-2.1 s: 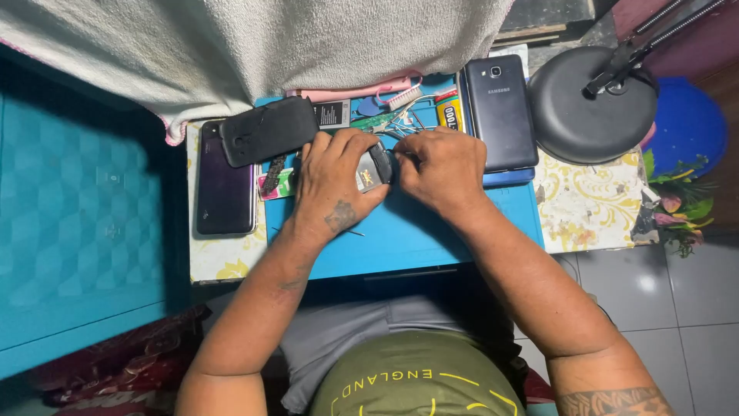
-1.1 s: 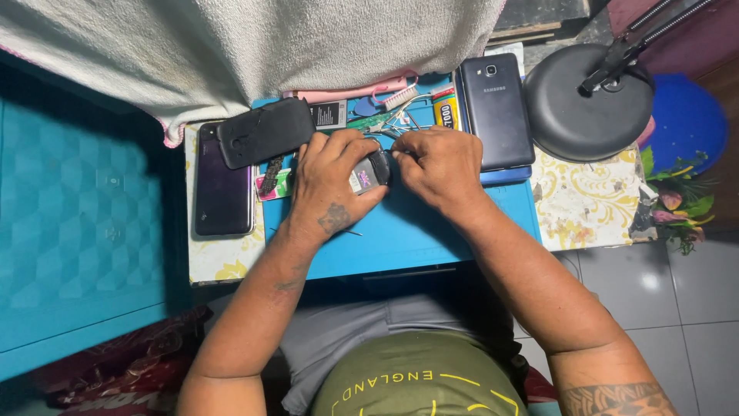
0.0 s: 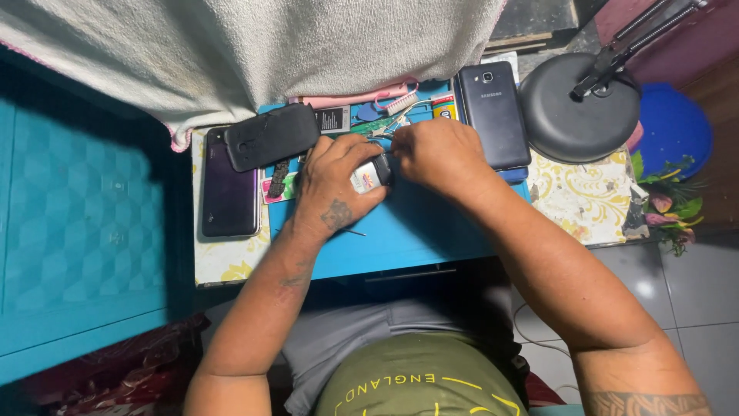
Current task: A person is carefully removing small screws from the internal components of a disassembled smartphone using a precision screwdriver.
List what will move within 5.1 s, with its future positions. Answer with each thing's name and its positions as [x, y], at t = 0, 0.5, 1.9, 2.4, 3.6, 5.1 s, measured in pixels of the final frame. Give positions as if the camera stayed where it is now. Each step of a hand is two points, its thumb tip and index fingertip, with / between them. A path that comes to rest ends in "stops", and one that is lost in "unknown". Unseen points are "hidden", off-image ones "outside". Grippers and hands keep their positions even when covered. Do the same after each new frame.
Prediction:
thin metal pick: hidden hidden hidden hidden [387, 134] [407, 153]
left hand: [383, 185]/[381, 151] [380, 185]/[378, 148] [385, 192]/[379, 149] [384, 195]/[383, 164] [383, 144]/[382, 139] [371, 144]/[381, 135]
right hand: [403, 147]/[398, 146] [398, 148]/[397, 146] [396, 150]/[400, 155] [402, 147]/[405, 156] [391, 137]/[384, 124] [427, 157]/[418, 150]

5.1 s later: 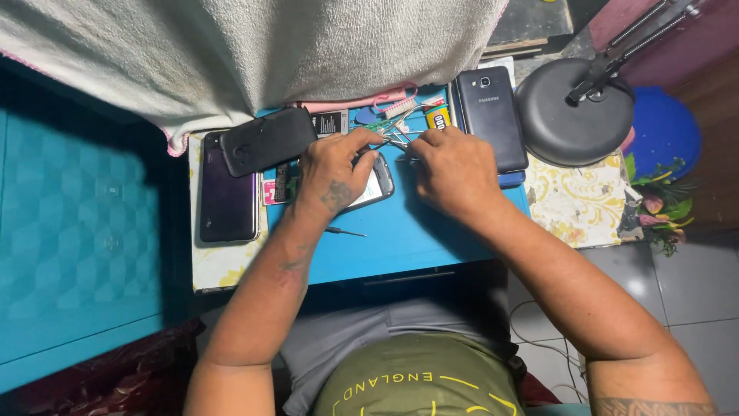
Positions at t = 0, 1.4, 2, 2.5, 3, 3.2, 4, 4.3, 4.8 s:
blue precision screwdriver: hidden [462, 128] [454, 139] [464, 135] [463, 152] [454, 153] [445, 147] stops
left hand: [370, 152]/[380, 142] [366, 154]/[380, 150] [365, 156]/[378, 148] [365, 156]/[376, 148] [362, 156]/[374, 148] [363, 158]/[374, 148] [367, 160]/[380, 154] [365, 162]/[377, 158] [364, 164]/[376, 165]
right hand: [425, 164]/[416, 158] [440, 120]/[440, 103] [421, 151]/[422, 141] [431, 155]/[491, 96] [457, 153]/[463, 127] [446, 153]/[452, 138] [433, 145]/[444, 137] [437, 142]/[447, 132] [434, 143]/[444, 129]

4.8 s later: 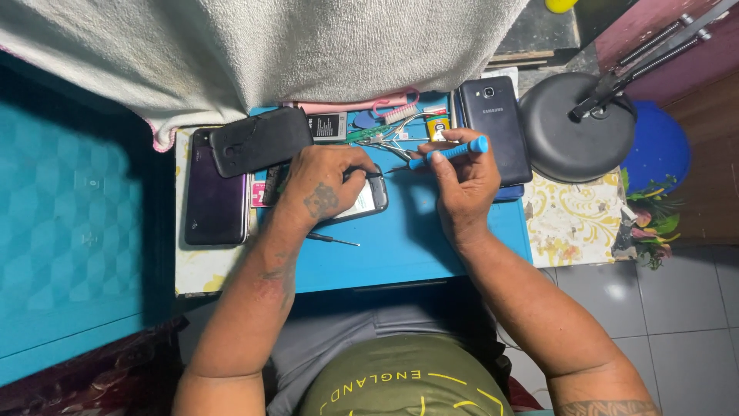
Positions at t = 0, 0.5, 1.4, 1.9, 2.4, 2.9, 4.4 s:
blue precision screwdriver: [445, 154] [443, 155] [441, 156] [439, 155] [438, 162] [436, 167] [409, 178]
left hand: [360, 168]/[373, 170] [362, 174]/[372, 176] [366, 175]/[368, 179] [365, 174]/[369, 178] [364, 175]/[370, 178] [364, 174]/[369, 176] [368, 180]/[369, 180]
right hand: [435, 152]/[447, 137] [436, 151]/[446, 131] [432, 152]/[443, 132] [431, 152]/[442, 129] [430, 159]/[440, 133] [427, 163]/[437, 138] [403, 185]/[437, 140]

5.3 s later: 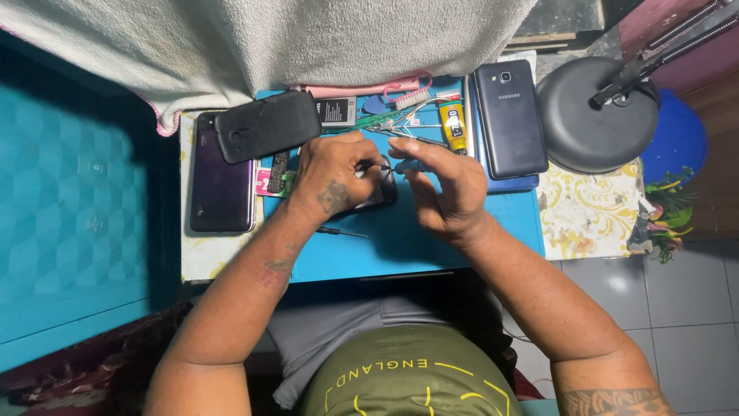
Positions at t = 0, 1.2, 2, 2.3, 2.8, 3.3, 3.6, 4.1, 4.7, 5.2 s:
blue precision screwdriver: [412, 166] [414, 165] [422, 158] [414, 165] [421, 160] [424, 159] [426, 151] [421, 163] [421, 167] [426, 164]
right hand: [407, 171]/[403, 148] [417, 164]/[420, 145] [422, 160]/[436, 128] [411, 167]/[413, 146] [419, 159]/[432, 130] [420, 158]/[435, 130] [425, 152]/[444, 119] [415, 166]/[425, 141] [419, 170]/[428, 146] [426, 168]/[440, 135]

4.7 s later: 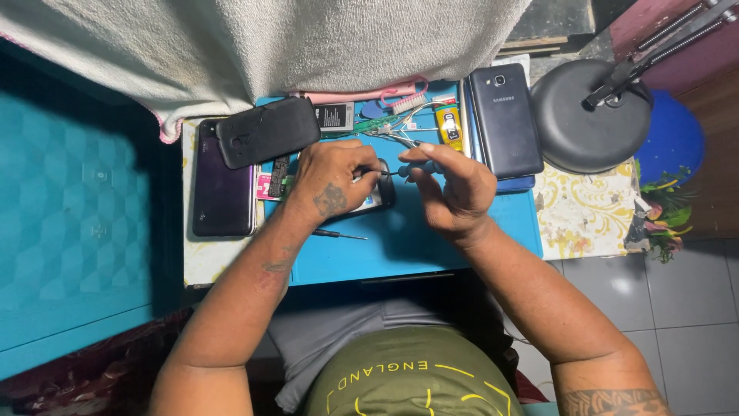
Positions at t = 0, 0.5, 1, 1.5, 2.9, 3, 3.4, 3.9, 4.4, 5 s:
blue precision screwdriver: [418, 169] [423, 166] [428, 164] [446, 155] [446, 155] [445, 155] [444, 155] stops
right hand: [417, 172]/[425, 148] [423, 170]/[436, 137] [427, 170]/[446, 136] [452, 155]/[488, 115] [446, 153]/[488, 109] [445, 154]/[484, 110] [444, 153]/[483, 109] [444, 153]/[482, 109] [443, 155]/[481, 111] [442, 159]/[481, 115]

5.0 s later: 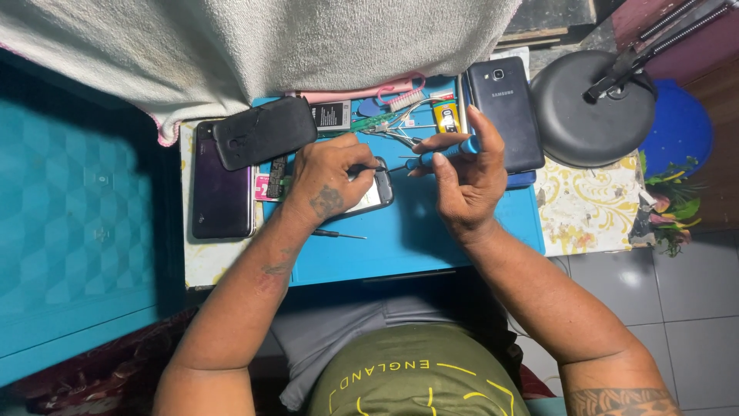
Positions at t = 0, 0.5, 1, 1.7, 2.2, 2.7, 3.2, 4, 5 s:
blue precision screwdriver: [438, 156] [437, 155] [437, 157] [436, 161] [432, 164] [430, 168] [429, 170] [410, 177] [397, 177]
right hand: [440, 155]/[477, 110] [439, 155]/[475, 110] [437, 157]/[471, 113] [431, 161]/[467, 119] [426, 164]/[460, 125] [423, 170]/[456, 131] [425, 170]/[455, 133] [411, 183]/[413, 165] [402, 180]/[388, 169]

